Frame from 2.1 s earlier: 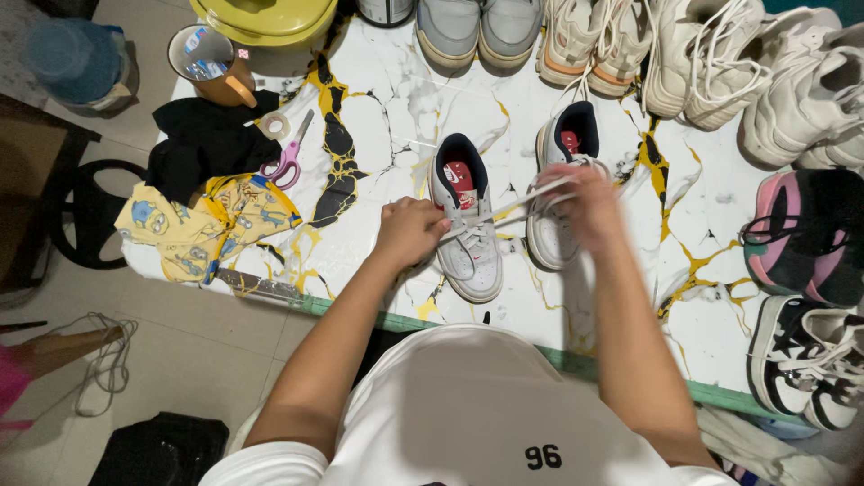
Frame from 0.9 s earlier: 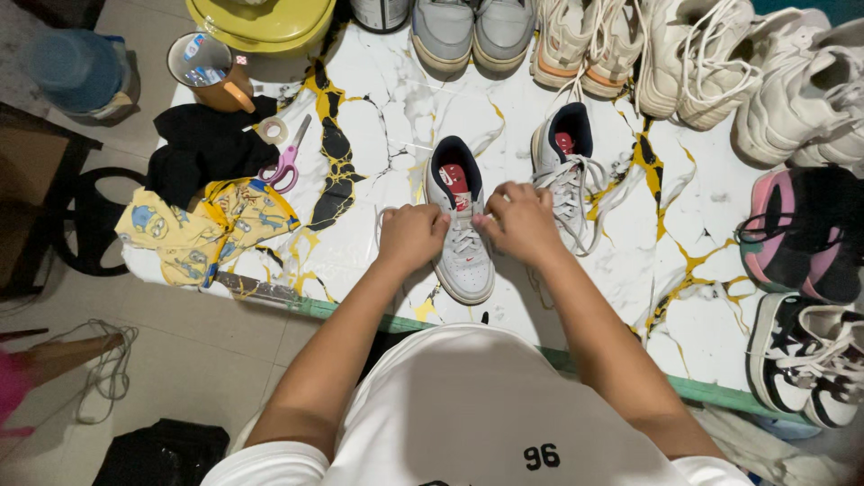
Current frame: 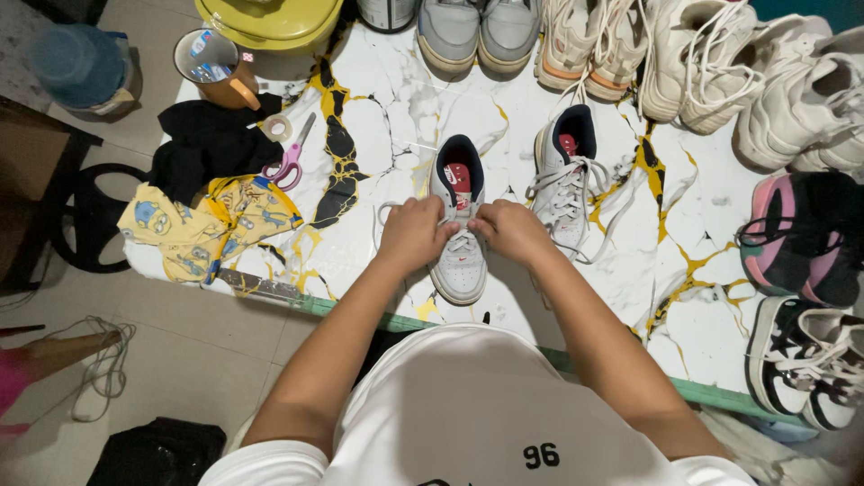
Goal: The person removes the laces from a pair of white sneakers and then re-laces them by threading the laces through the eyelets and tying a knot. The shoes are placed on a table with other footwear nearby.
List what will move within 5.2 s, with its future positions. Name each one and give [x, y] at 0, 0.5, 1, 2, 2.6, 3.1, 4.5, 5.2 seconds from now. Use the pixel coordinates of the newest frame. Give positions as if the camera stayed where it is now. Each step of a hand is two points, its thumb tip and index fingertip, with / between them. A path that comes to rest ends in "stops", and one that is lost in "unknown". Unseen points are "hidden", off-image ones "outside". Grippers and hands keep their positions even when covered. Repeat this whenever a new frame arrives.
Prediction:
white shoelace: [462, 231] [468, 226] [483, 221] [472, 220] [465, 225] [466, 227] [481, 218] [461, 229]
left hand: [453, 228]/[436, 218] [464, 210]/[468, 204] [510, 197]/[518, 185] [480, 199]/[478, 200] [461, 215]/[458, 210] [462, 218]/[464, 215] [461, 243]/[453, 191] [442, 231]/[439, 227]
right hand: [469, 223]/[480, 222] [487, 206]/[500, 226] [540, 174]/[542, 191] [486, 196]/[492, 195] [467, 240]/[474, 194] [466, 240]/[477, 196] [631, 156]/[633, 154] [486, 219]/[493, 219]

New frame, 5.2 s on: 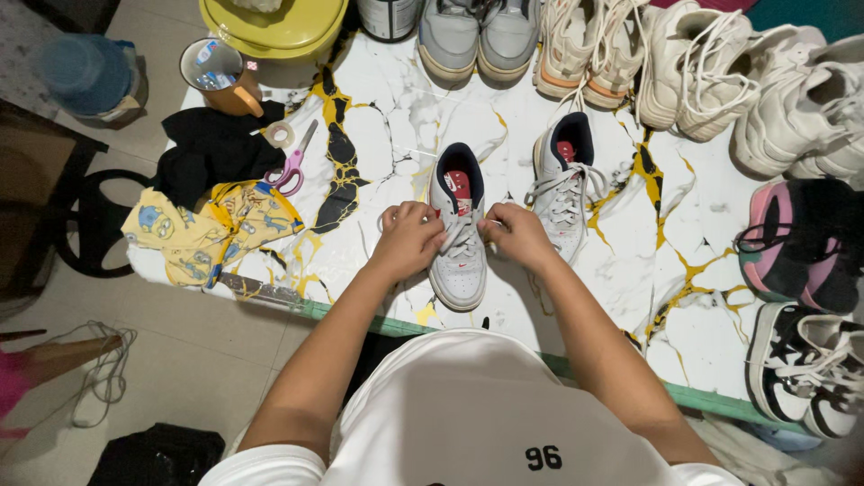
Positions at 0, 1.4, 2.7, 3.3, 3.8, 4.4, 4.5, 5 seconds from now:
white shoelace: [462, 235] [466, 230] [466, 236] [468, 240] [484, 231] [538, 207] [566, 201] [555, 228]
left hand: [443, 237]/[439, 233] [462, 235]/[460, 228] [458, 233]/[458, 229] [459, 234]/[458, 227] [457, 248]/[465, 217] [513, 232]/[527, 189] [545, 230]/[556, 192] [560, 248]/[561, 246]
right hand: [487, 225]/[493, 225] [473, 212]/[475, 201] [474, 228]/[480, 232] [475, 229]/[478, 237] [523, 225]/[527, 231] [671, 159]/[626, 168] [661, 156]/[612, 164] [627, 161]/[611, 156]

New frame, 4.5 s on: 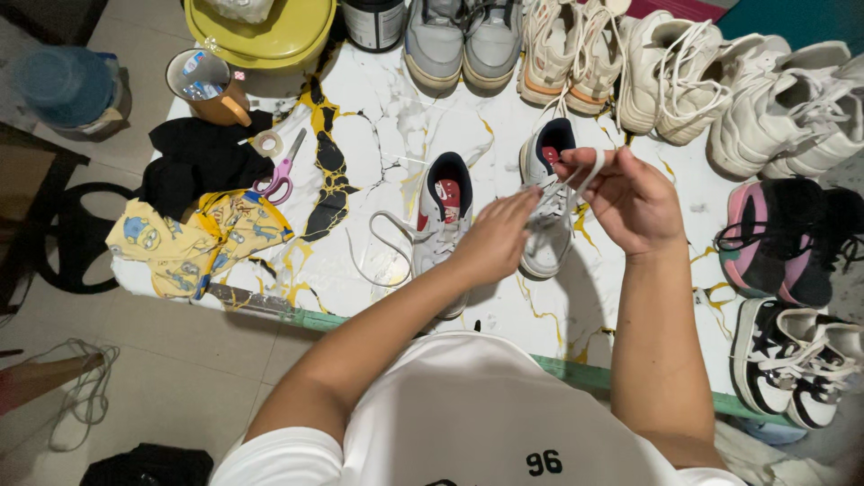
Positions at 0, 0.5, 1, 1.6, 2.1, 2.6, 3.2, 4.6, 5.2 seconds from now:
white shoelace: [545, 197] [536, 225] [480, 240] [452, 240] [438, 242] [439, 247] [421, 234] [408, 224] [428, 222]
left hand: [527, 226]/[536, 189] [542, 245]/[543, 243] [492, 214]/[498, 219] [429, 222]/[445, 201] [413, 225]/[432, 203] [439, 230]/[425, 217] [350, 161]/[345, 152] [414, 243]/[417, 239] [426, 204]/[433, 186]
right hand: [631, 150]/[587, 159] [601, 156]/[585, 152] [511, 242]/[511, 233] [476, 213]/[474, 212] [448, 226]/[443, 215] [445, 233]/[446, 220] [442, 264]/[445, 215] [420, 233]/[423, 222] [446, 194]/[440, 203]

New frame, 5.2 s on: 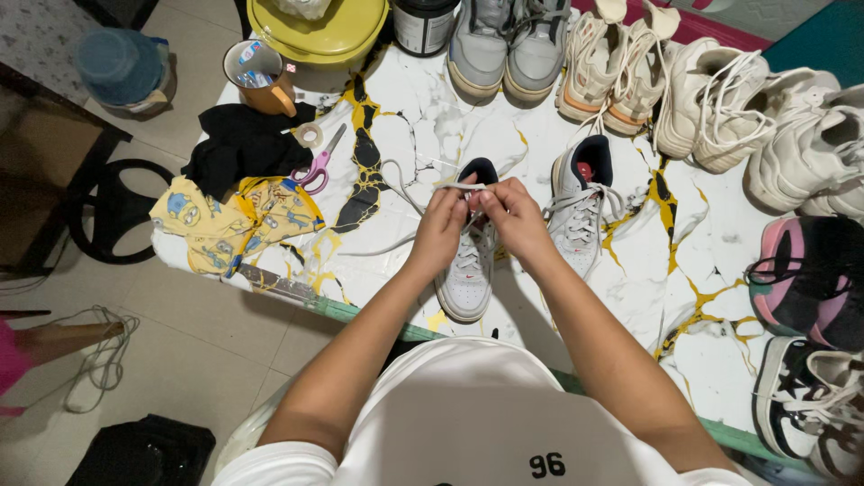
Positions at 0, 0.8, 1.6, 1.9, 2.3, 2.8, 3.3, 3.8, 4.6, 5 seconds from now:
white shoelace: [463, 223] [461, 223] [457, 227] [477, 233] [475, 229] [472, 237] [472, 245] [468, 246] [478, 237] [480, 232]
left hand: [464, 205]/[473, 188] [448, 142]/[457, 154] [451, 102]/[468, 115] [495, 162]/[502, 180] [479, 204]/[483, 211] [477, 199]/[474, 195] [482, 224]/[481, 220] [481, 226]/[481, 220] [478, 251]/[475, 221] [478, 253]/[474, 216]
right hand: [484, 198]/[477, 206] [467, 244]/[460, 260] [453, 299]/[459, 300] [511, 190]/[499, 195] [501, 184]/[497, 187] [478, 250]/[489, 200] [474, 248]/[492, 210] [473, 247]/[490, 211] [500, 235]/[511, 226] [532, 216]/[529, 222]

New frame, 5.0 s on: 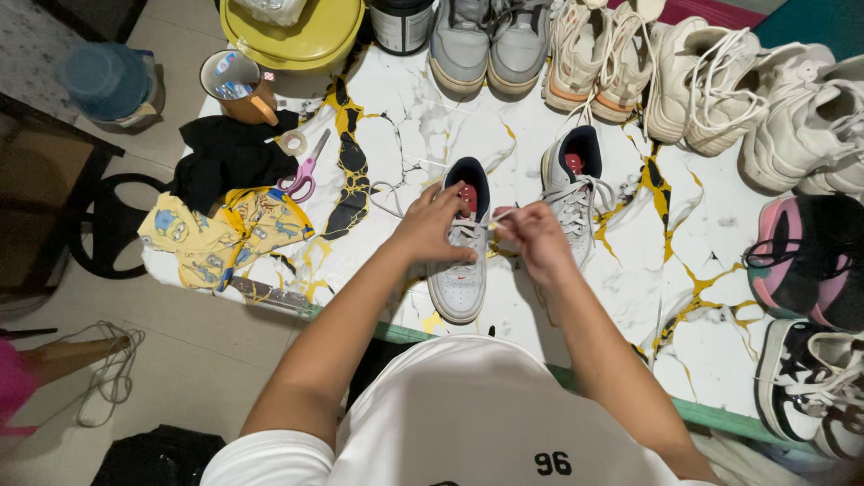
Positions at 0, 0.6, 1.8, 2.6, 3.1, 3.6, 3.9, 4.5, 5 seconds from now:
white shoelace: [470, 234] [476, 235] [473, 237] [540, 234] [544, 227] [535, 266] [493, 240] [474, 241] [471, 242]
left hand: [470, 255]/[464, 217] [457, 194]/[467, 216] [468, 234]/[468, 221] [519, 257]/[535, 244] [549, 229]/[544, 232] [521, 281]/[525, 277] [476, 219]/[485, 208] [474, 225]/[475, 216] [470, 221]/[472, 216]
right hand: [521, 214]/[518, 220] [546, 206]/[555, 202] [502, 228]/[503, 233] [785, 147]/[751, 138] [571, 217]/[550, 229] [694, 147]/[674, 158] [545, 208]/[542, 209] [504, 220]/[511, 219] [489, 225]/[497, 208]

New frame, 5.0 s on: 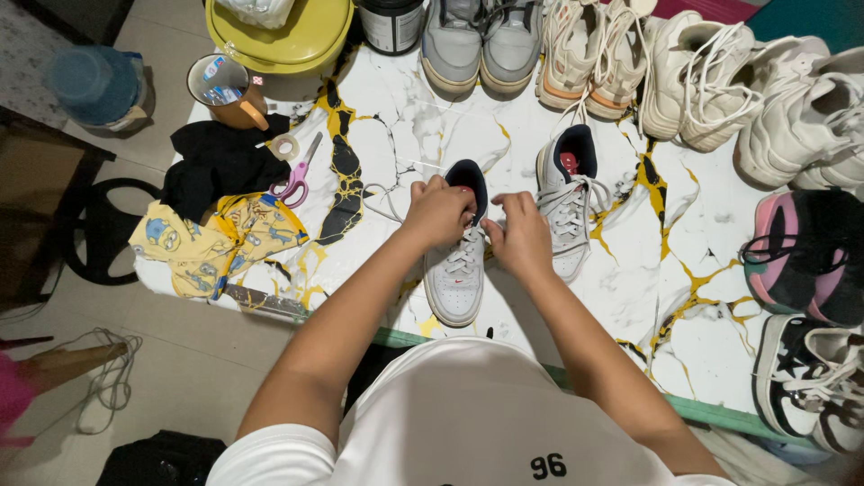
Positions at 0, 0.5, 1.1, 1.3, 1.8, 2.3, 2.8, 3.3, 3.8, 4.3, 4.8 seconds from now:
white shoelace: [467, 242] [454, 222] [483, 214] [495, 194] [480, 213] [458, 230] [466, 233] [442, 220] [440, 224] [465, 236] [460, 245]
left hand: [466, 221]/[468, 215] [395, 124]/[398, 117] [487, 257]/[476, 184] [487, 257]/[484, 197] [490, 230]/[479, 208] [436, 220]/[437, 248] [454, 208]/[460, 217] [437, 117]/[455, 127] [432, 148]/[438, 154] [448, 203]/[445, 208] [444, 232]/[437, 233]
right hand: [485, 224]/[493, 207] [471, 240]/[483, 214] [537, 116]/[522, 118] [592, 42]/[586, 41] [528, 102]/[531, 87] [474, 196]/[483, 191] [487, 191]/[491, 197] [442, 213]/[442, 212] [445, 229]/[446, 222] [545, 131]/[545, 116] [467, 226]/[465, 205]

